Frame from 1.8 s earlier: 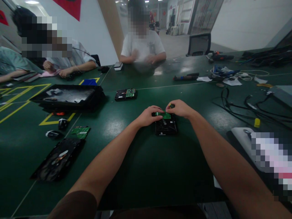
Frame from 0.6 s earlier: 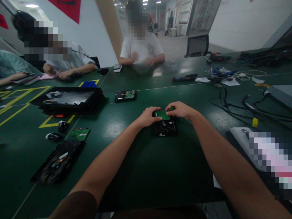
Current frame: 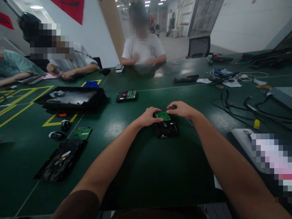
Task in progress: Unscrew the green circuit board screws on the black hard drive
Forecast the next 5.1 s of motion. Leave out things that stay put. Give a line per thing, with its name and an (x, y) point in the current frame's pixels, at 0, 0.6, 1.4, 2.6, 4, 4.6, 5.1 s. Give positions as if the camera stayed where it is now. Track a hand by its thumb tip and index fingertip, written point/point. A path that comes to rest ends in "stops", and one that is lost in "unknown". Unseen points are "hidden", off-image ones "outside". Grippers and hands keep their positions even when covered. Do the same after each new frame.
yellow and dark green screwdriver: (172, 108) (175, 93) (173, 86) (172, 99) (171, 100) (168, 100) (168, 99)
right hand: (168, 111)/(167, 109) (171, 92)/(172, 86) (167, 84)/(168, 77) (169, 97)/(169, 95) (167, 98)/(168, 96) (165, 99)/(165, 94) (166, 100)/(163, 94)

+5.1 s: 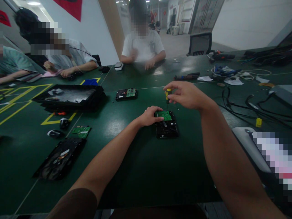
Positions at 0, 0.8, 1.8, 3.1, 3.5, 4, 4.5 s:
right hand: (166, 98)/(163, 91) (166, 94)/(165, 92) (166, 93)/(165, 92) stops

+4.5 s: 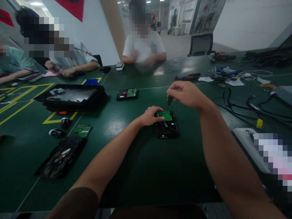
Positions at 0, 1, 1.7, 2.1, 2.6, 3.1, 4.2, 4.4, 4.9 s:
right hand: (166, 92)/(168, 94) (167, 87)/(168, 90) (168, 88)/(171, 91) (169, 87)/(168, 89) (169, 86)/(167, 90) (169, 89)/(170, 92) (168, 88)/(171, 90) (168, 86)/(168, 89) (170, 85)/(170, 88)

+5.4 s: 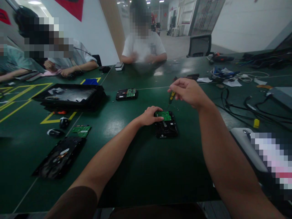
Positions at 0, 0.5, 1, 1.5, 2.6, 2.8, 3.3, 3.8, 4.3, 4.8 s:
right hand: (169, 87)/(171, 89) (170, 87)/(172, 89) (169, 87)/(171, 90) (168, 89)/(170, 91) (168, 88)/(170, 90) (168, 89)/(171, 90) (166, 89)/(169, 91) stops

